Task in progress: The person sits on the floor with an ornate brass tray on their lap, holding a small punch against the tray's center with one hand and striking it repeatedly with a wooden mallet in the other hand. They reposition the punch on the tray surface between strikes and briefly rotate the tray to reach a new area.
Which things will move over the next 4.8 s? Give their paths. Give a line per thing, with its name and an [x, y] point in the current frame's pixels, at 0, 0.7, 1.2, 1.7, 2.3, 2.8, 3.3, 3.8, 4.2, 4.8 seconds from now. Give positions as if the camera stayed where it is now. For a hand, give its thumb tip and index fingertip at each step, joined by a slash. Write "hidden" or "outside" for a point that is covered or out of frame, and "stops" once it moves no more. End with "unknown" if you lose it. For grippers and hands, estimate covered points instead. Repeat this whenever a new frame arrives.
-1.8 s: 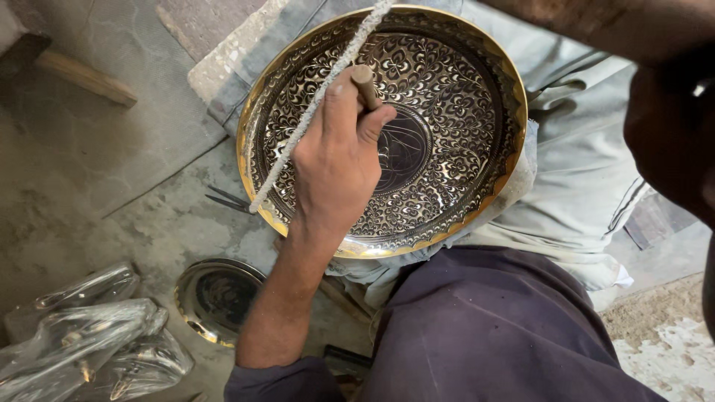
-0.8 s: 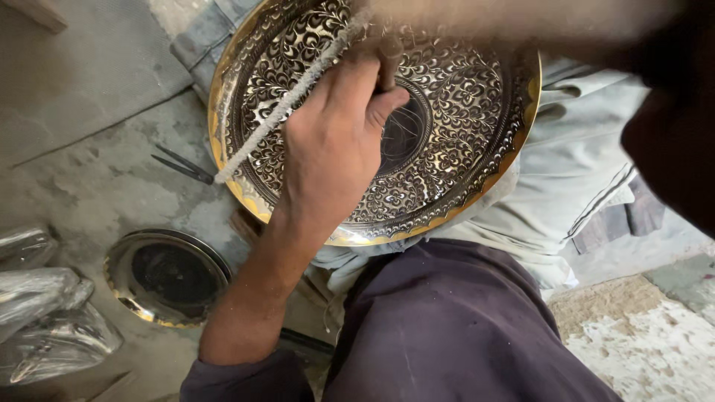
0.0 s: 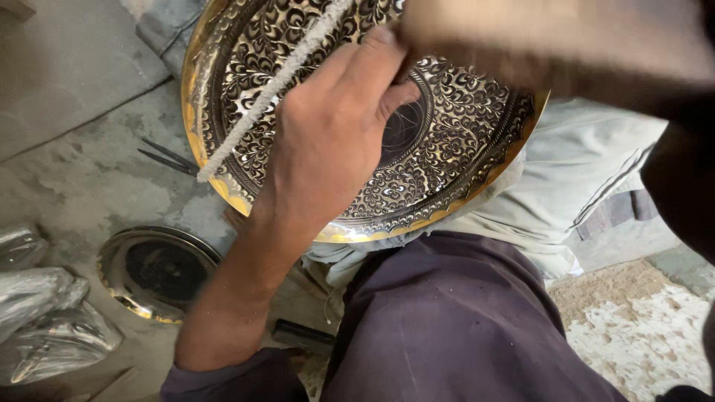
wooden mallet: [637, 56] [633, 192] [583, 195] [548, 197] [593, 216] [547, 149] [628, 24] outside outside hidden
small metal punch: [404, 67] [395, 87] [459, 116] [484, 136] [474, 152] [465, 112] [377, 56] [339, 77] [308, 94] [270, 114]
left hand: [420, 86]/[407, 26] [398, 116]/[390, 67] [400, 120]/[435, 103] [426, 120]/[445, 113] [425, 125]/[442, 121] [402, 106]/[430, 92] [377, 80]/[375, 44] [327, 90]/[303, 86] [314, 99]/[292, 100] [294, 89]/[270, 88]
right hand: [589, 112]/[618, 115] [598, 188]/[622, 163] [557, 212]/[589, 174] [514, 234]/[567, 201] [521, 234]/[589, 206] [549, 189]/[616, 144] [675, 61]/outside outside unknown

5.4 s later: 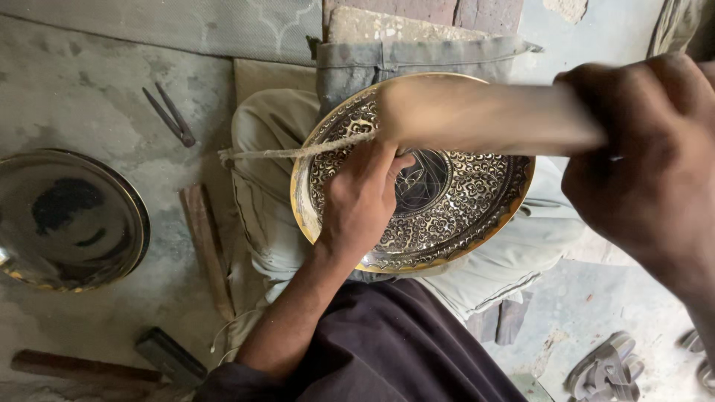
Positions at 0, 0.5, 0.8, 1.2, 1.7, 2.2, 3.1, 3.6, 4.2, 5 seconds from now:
wooden mallet: [564, 121] [578, 111] [551, 124] [541, 128] [512, 130] [559, 154] [543, 309] [540, 288] [645, 130] [582, 122]
small metal punch: [388, 152] [407, 143] [407, 152] [396, 155] [368, 174] [269, 193] [289, 140] [369, 163] [397, 139] [398, 154]
ornate engraved brass tray: [412, 175] [412, 175] [412, 175] [412, 175] [412, 175] [412, 175] [407, 190] [405, 178] stops
left hand: [406, 156]/[404, 126] [409, 157]/[404, 131] [408, 160]/[404, 138] [404, 162]/[395, 147] [391, 165]/[376, 156] [306, 195]/[290, 198] [309, 152]/[288, 130] [399, 177]/[385, 151] [423, 149]/[407, 149] [422, 152]/[408, 152]
right hand: [577, 132]/[575, 80] [578, 127]/[577, 96] [572, 136]/[560, 99] [563, 140]/[554, 99] [522, 123]/[511, 81] [567, 176]/[588, 139] [518, 295]/[523, 289] [517, 273]/[520, 272] [586, 179]/[660, 123] [565, 107]/[566, 64]

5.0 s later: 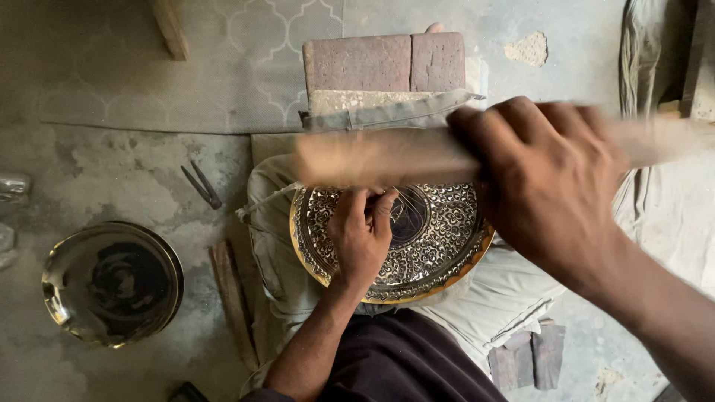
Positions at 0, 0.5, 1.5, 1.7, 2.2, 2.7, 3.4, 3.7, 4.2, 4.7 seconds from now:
wooden mallet: [492, 151] [473, 156] [551, 212] [563, 198] [526, 202] [521, 201] [548, 229] [566, 237] [575, 218] [544, 215]
small metal punch: [374, 195] [378, 195] [410, 178] [416, 172] [418, 181] [411, 182] [405, 183] [440, 188] [445, 185] [442, 181]
left hand: [394, 191]/[384, 193] [398, 191]/[385, 192] [413, 196]/[414, 168] [412, 194]/[417, 165] [409, 199]/[416, 175] [406, 201]/[413, 175] [415, 202]/[414, 177] [424, 204]/[440, 178] [427, 202]/[444, 179] [427, 200]/[440, 176]
right hand: [479, 141]/[465, 111] [487, 144]/[470, 118] [527, 240]/[560, 213] [532, 223]/[566, 196] [524, 221]/[533, 190] [528, 226]/[534, 194] [519, 265]/[549, 233] [534, 272]/[576, 227] [543, 252]/[573, 211] [545, 247]/[571, 203]

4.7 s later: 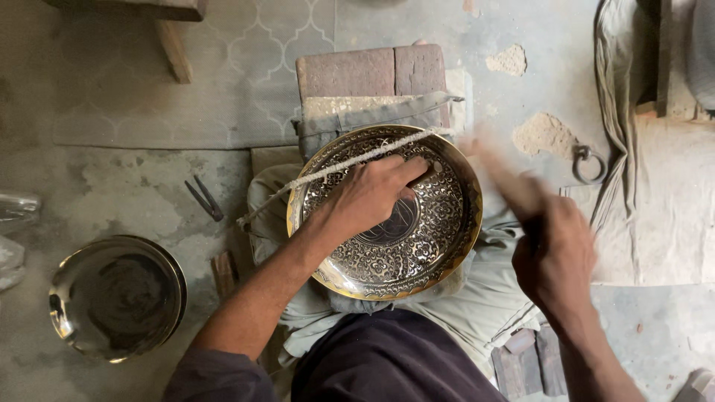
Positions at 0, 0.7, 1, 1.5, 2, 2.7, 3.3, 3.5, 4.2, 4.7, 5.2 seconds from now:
wooden mallet: [525, 201] [528, 190] [555, 168] [555, 167] [553, 161] [533, 164] [525, 165] [552, 136] [538, 163] [538, 165] [530, 140]
small metal punch: [427, 172] [424, 169] [423, 168] [420, 167] [416, 166] [405, 167] [404, 168] [404, 165] [400, 164] [396, 168] [394, 165]
left hand: [414, 191]/[424, 167] [413, 191]/[420, 167] [411, 189]/[419, 166] [409, 188]/[412, 169] [406, 185]/[412, 163] [403, 184]/[403, 167] [402, 184]/[405, 167] [401, 183]/[406, 160] [402, 184]/[401, 159] [398, 184]/[395, 165] [397, 182]/[394, 163]
right hand: [530, 232]/[548, 187] [527, 222]/[538, 177] [527, 220]/[551, 180] [525, 217]/[560, 174] [523, 214]/[552, 169] [541, 203]/[542, 152] [539, 189]/[534, 135] [534, 185]/[554, 133] [542, 174]/[525, 129] [542, 171]/[521, 122] [532, 169]/[538, 119]

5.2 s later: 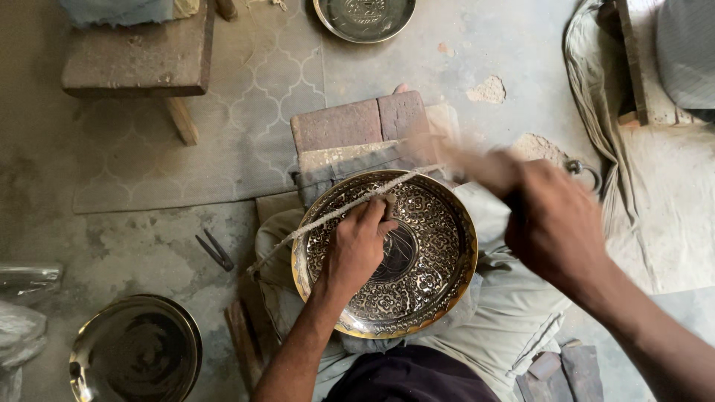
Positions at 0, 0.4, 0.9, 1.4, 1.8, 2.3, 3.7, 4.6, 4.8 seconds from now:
wooden mallet: [508, 176] [506, 178] [512, 186] [517, 185] [494, 166] [488, 160] [494, 126] [502, 177] [504, 173]
small metal punch: [389, 207] [388, 208] [386, 209] [383, 211] [381, 208] [381, 207] [374, 207] [362, 217] [360, 210]
left hand: [394, 222]/[389, 205] [392, 224]/[388, 201] [391, 223]/[385, 202] [388, 222]/[382, 204] [386, 221]/[382, 200] [384, 220]/[379, 200] [381, 218]/[372, 200] [371, 222]/[364, 212] [373, 219]/[366, 211]
right hand: [515, 202]/[511, 158] [514, 197]/[502, 150] [515, 187]/[495, 156] [515, 184]/[482, 156] [504, 183]/[478, 148] [499, 180]/[476, 141] [485, 172]/[486, 131] [519, 195]/[502, 146] [525, 194]/[504, 143]

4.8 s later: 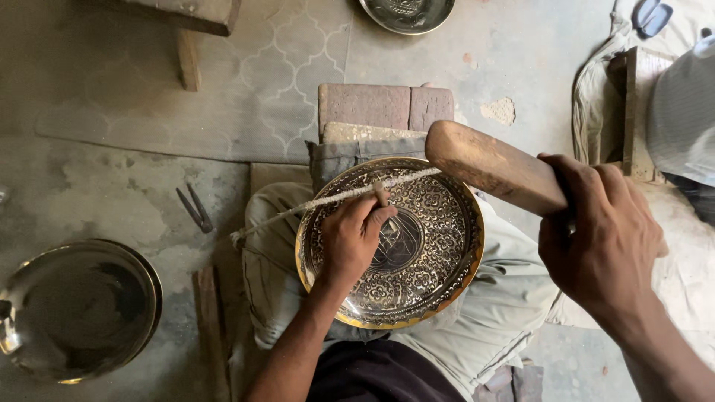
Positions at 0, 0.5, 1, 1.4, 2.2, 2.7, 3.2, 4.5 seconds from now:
wooden mallet: [544, 188] [521, 163] [528, 180] [519, 161] [522, 173] [528, 177] [512, 174] [443, 162]
right hand: [558, 212]/[553, 157] [532, 180]/[524, 132] [524, 178]/[500, 148] [520, 187]/[521, 139] [513, 174]/[496, 144] [519, 173]/[488, 148] [510, 174]/[495, 133] [457, 185]/[444, 144]

